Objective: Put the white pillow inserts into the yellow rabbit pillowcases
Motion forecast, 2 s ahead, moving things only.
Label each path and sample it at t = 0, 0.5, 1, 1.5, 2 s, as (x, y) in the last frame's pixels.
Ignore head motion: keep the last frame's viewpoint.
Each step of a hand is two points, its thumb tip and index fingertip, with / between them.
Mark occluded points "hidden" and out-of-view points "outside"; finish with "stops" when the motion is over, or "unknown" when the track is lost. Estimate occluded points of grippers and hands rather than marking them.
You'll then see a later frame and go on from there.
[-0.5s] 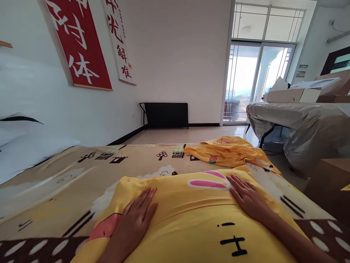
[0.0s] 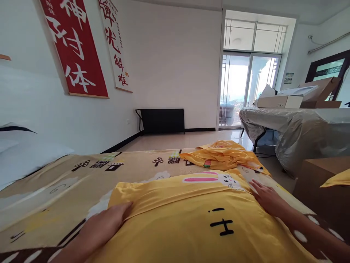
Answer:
pillow in yellow rabbit pillowcase: (189, 223) (190, 217) (185, 219) (183, 225) (189, 210)
left hand: (127, 212)/(135, 205) (189, 183)/(185, 183) (163, 182)/(162, 188) unknown
right hand: (250, 191)/(244, 182) (187, 185)/(189, 183) (212, 175)/(212, 180) (231, 178)/(230, 178) (230, 170)/(226, 163)

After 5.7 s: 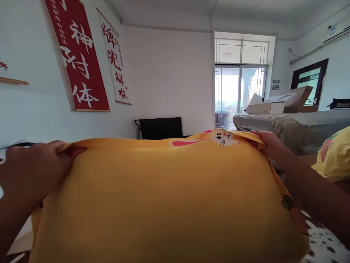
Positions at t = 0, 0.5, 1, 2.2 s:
pillow in yellow rabbit pillowcase: (170, 205) (189, 208) (192, 197) (189, 205)
right hand: (250, 133)/(249, 135) (228, 177)/(227, 177) (190, 172)/(191, 175) (230, 171)/(230, 171)

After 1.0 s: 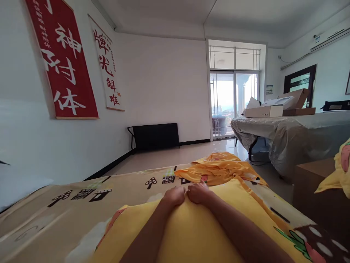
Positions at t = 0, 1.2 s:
pillow in yellow rabbit pillowcase: (191, 230) (188, 238)
right hand: (189, 193)/(189, 196) (236, 186)/(236, 185)

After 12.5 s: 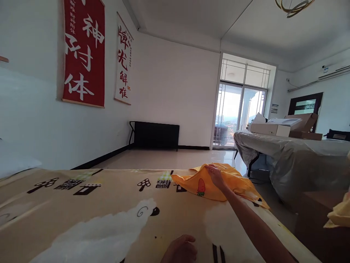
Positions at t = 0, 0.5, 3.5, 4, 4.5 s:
empty yellow rabbit pillowcase: (213, 186) (206, 217) (198, 246) (198, 256) (191, 249)
left hand: (187, 235)/(193, 241) (181, 234)/(177, 234) unknown
right hand: (208, 170)/(203, 168) outside/(166, 255) (257, 208)/(258, 207) (257, 210)/(255, 210) (249, 199)/(248, 200)

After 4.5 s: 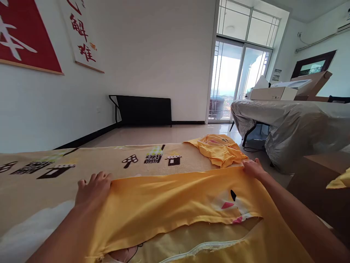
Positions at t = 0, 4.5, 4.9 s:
empty yellow rabbit pillowcase: (183, 223) outside outside
right hand: (246, 168)/(245, 168) (324, 261)/(305, 231) (232, 235)/(227, 229)

